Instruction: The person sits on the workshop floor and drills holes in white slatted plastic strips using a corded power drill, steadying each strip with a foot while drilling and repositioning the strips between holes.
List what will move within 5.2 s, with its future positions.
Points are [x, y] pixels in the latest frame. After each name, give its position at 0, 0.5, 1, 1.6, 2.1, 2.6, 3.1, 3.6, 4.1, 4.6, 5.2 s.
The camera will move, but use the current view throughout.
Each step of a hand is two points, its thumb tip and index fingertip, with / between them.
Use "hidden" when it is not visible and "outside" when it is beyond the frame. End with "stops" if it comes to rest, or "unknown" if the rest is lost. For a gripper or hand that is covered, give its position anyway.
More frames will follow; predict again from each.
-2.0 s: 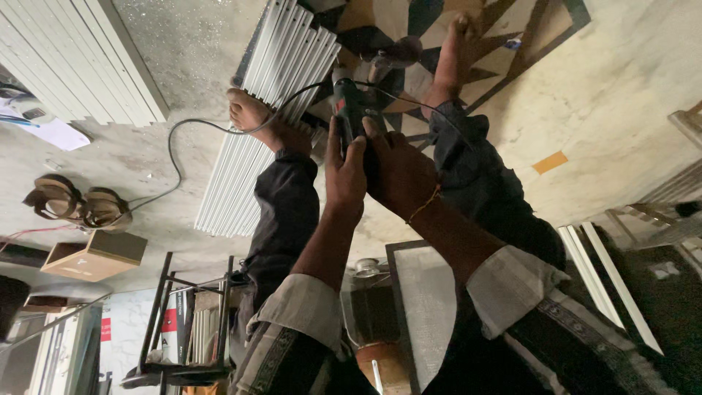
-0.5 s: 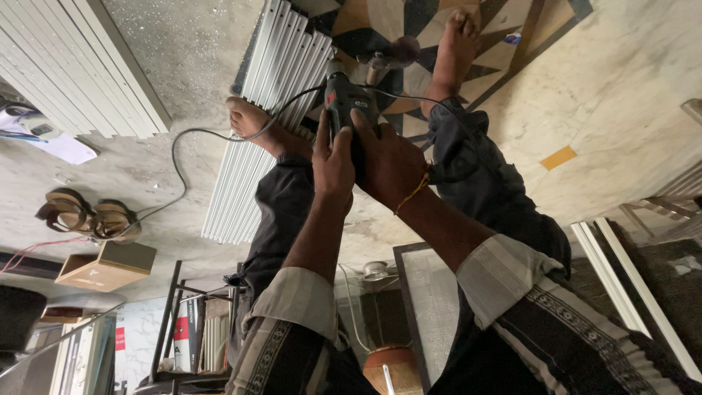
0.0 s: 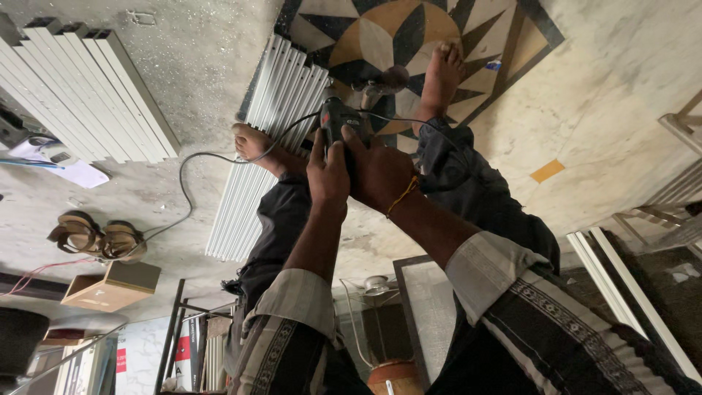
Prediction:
left hand: [337, 144]/[322, 129] [347, 153]/[328, 137] [348, 153]/[328, 135] [349, 144]/[328, 129] [350, 136]/[329, 123] [350, 137]/[328, 124] [348, 136]/[327, 124] [345, 135]/[329, 122] [346, 148]/[329, 133] stops
right hand: [344, 168]/[348, 124] [347, 177]/[356, 130] [350, 177]/[358, 131] [347, 167]/[355, 122] [351, 161]/[360, 116] [351, 164]/[359, 117] [351, 163]/[357, 115] [351, 160]/[354, 113] [353, 173]/[356, 128] [350, 172]/[356, 123] [347, 171]/[353, 122]

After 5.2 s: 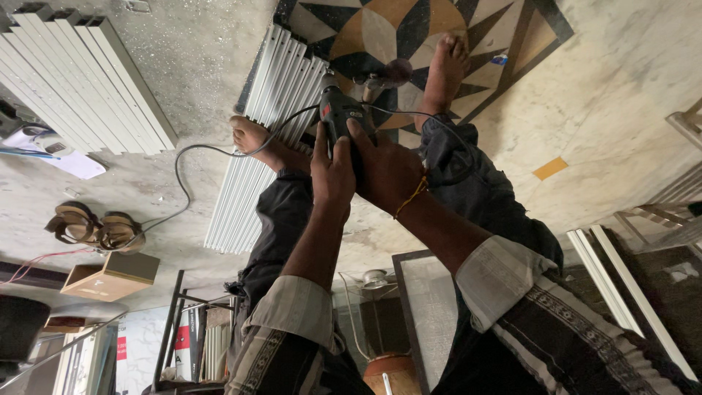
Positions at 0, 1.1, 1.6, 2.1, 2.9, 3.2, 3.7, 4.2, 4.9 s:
left hand: [343, 141]/[323, 124] [342, 140]/[322, 124] [337, 135]/[318, 120] [337, 125]/[318, 113] [336, 141]/[321, 124] [334, 145]/[321, 127] [338, 151]/[323, 134] [331, 139]/[316, 122] [330, 139]/[315, 122]
right hand: [346, 167]/[354, 117] [345, 163]/[352, 114] [341, 157]/[346, 111] [340, 151]/[345, 104] [342, 163]/[345, 116] [344, 164]/[342, 121] [348, 174]/[347, 127] [340, 160]/[342, 114] [335, 163]/[340, 113]

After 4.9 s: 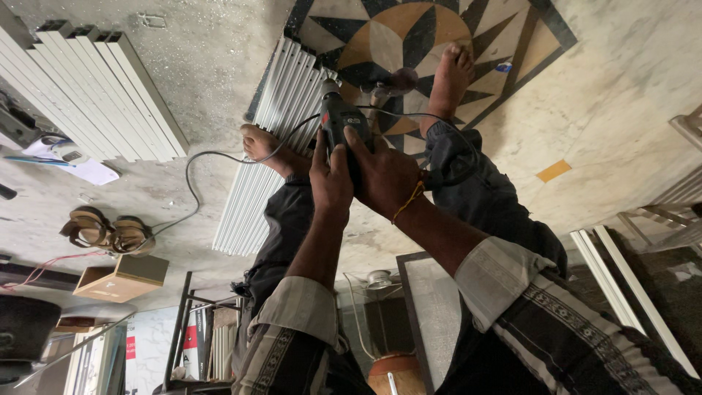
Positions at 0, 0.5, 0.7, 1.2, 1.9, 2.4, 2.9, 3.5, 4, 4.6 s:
left hand: [339, 147]/[324, 131] [343, 141]/[324, 126] [346, 131]/[323, 117] [328, 149]/[319, 131] [331, 160]/[322, 139] [332, 155]/[321, 136] [339, 149]/[324, 131] [340, 152]/[324, 137] [341, 147]/[324, 130] [341, 144]/[323, 126]

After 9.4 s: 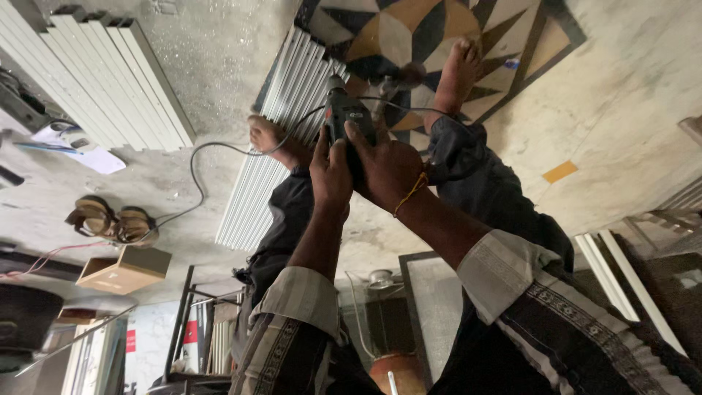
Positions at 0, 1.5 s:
left hand: [339, 143]/[327, 127] [326, 137]/[315, 119]
right hand: [350, 166]/[348, 121] [332, 168]/[338, 117]

